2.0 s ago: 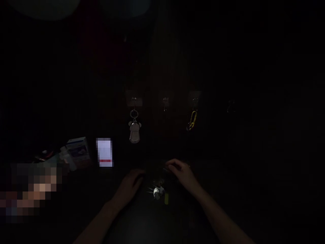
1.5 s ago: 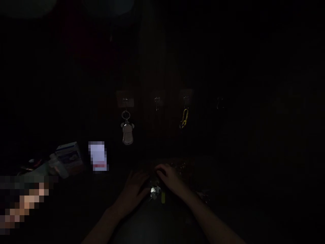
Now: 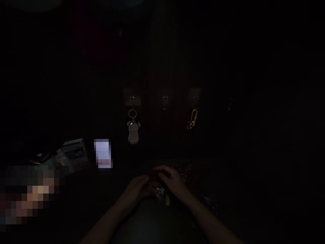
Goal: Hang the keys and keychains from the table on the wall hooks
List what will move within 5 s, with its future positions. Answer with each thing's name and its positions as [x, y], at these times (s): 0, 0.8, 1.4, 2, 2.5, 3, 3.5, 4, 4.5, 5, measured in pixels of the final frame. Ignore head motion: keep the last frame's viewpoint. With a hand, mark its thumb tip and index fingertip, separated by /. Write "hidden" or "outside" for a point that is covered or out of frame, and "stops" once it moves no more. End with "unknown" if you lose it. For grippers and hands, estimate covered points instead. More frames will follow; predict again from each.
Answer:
key with yellow tag: [168, 200] [168, 200] [168, 200] [168, 200] [168, 200] [168, 200] [168, 200] [168, 200] [164, 189] [158, 177]
small dark key: [153, 175] [167, 149] [165, 114] stops
left hand: [149, 176]/[154, 180] [143, 173]/[146, 172] [142, 172]/[145, 172] [142, 173]/[145, 173] [143, 175]/[146, 174] [144, 178]/[147, 176] [157, 187]/[164, 184] [163, 194]/[172, 193] [158, 187]/[160, 187] [154, 172]/[157, 174]
right hand: [159, 172]/[154, 170] [167, 144]/[165, 145] [167, 108]/[165, 108] [169, 126]/[171, 124] [172, 159]/[172, 156] [173, 176]/[168, 177] [181, 181]/[174, 178] [183, 180]/[175, 179] [175, 178]/[169, 178] [163, 181]/[158, 173]

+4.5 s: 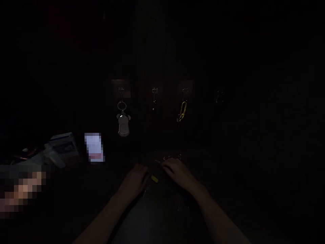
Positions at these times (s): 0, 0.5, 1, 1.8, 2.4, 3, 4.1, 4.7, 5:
key with yellow tag: [154, 178] [148, 167] [148, 165] [152, 170] [159, 162] [159, 118] [154, 111] stops
left hand: [149, 176]/[150, 177] [144, 162]/[147, 164] [141, 162]/[144, 161] [151, 170]/[150, 161] [146, 167]/[147, 165] [138, 163]/[139, 160] stops
right hand: [165, 167]/[159, 168] [152, 170]/[148, 163] [153, 166]/[150, 165] [153, 165]/[151, 166] [162, 152]/[162, 154] [162, 108]/[163, 111] [157, 110]/[158, 111] [161, 142]/[161, 143] [166, 154]/[165, 156]

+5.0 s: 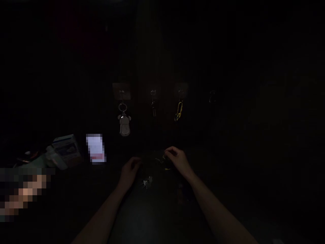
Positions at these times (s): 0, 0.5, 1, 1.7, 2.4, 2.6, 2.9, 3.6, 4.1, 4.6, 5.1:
dark key on metal ring: hidden hidden [155, 169] [155, 168] [153, 165] [153, 163] [153, 164] [158, 164] [164, 152] [161, 117] [155, 106]
left hand: [140, 163]/[142, 161] [141, 164]/[143, 162] [146, 169]/[150, 163] [154, 173]/[153, 169] [149, 163]/[152, 162] [148, 163]/[151, 163] [149, 164]/[152, 164] [149, 164]/[152, 165] [141, 159]/[142, 160] stops
right hand: [166, 151]/[164, 154] [163, 170]/[162, 171] [157, 171]/[155, 172] [155, 161]/[157, 165] [157, 164]/[155, 161] [159, 161]/[158, 160] [157, 163]/[156, 162] [161, 161]/[160, 162] [166, 147]/[165, 148] [164, 113]/[163, 115] [157, 99]/[157, 103]

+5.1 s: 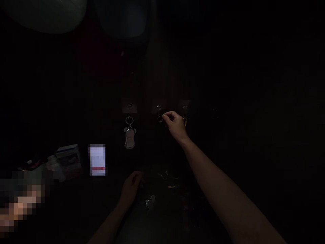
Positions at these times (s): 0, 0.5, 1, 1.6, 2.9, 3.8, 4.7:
left hand: [142, 173]/[144, 176] [142, 174]/[144, 176] [143, 174]/[144, 176] [143, 175]/[144, 176] [142, 188]/[145, 187] [149, 179]/[150, 182] [152, 185]/[156, 188]
right hand: [163, 115]/[163, 118] [163, 119]/[163, 122] [164, 140]/[163, 142] [169, 169]/[169, 171] [163, 187]/[161, 188] [153, 190]/[152, 176] [158, 177]/[156, 177]

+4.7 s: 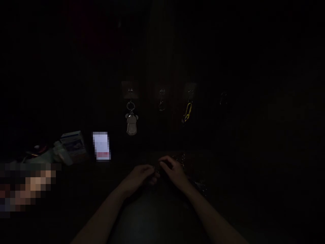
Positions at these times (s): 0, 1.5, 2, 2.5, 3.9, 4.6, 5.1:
small dark keychain: [157, 168] [169, 154] [169, 121] [163, 106] stops
left hand: [155, 169]/[159, 172] [143, 158]/[145, 162] [142, 158]/[145, 164] [143, 158]/[145, 164] [145, 163]/[147, 165] [147, 167]/[150, 167] [152, 170]/[155, 164]
right hand: [161, 162]/[158, 162] [169, 147]/[170, 150] [171, 117]/[171, 119] [167, 100]/[167, 102] [161, 142]/[160, 144] [162, 173]/[163, 171] [161, 166]/[159, 166]

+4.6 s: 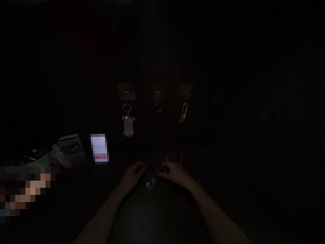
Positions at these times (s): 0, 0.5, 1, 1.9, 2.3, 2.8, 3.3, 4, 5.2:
metal keys on ring: hidden [155, 167] [153, 168] [150, 165] [154, 164] [153, 164] [152, 166] [159, 160] [159, 105]
left hand: [145, 168]/[147, 167] [149, 171]/[152, 164] [155, 175]/[155, 167] [150, 167]/[150, 164] [151, 169]/[153, 166] [151, 165]/[153, 170] [151, 165]/[152, 172] [144, 164]/[146, 164] [143, 163]/[145, 164]
right hand: [159, 174]/[160, 172] [158, 166]/[156, 167] [156, 164]/[155, 164] [155, 166]/[155, 163] [160, 157]/[161, 159] [158, 160]/[157, 160] [155, 168]/[152, 167] [161, 157]/[160, 159] [163, 101]/[163, 103]

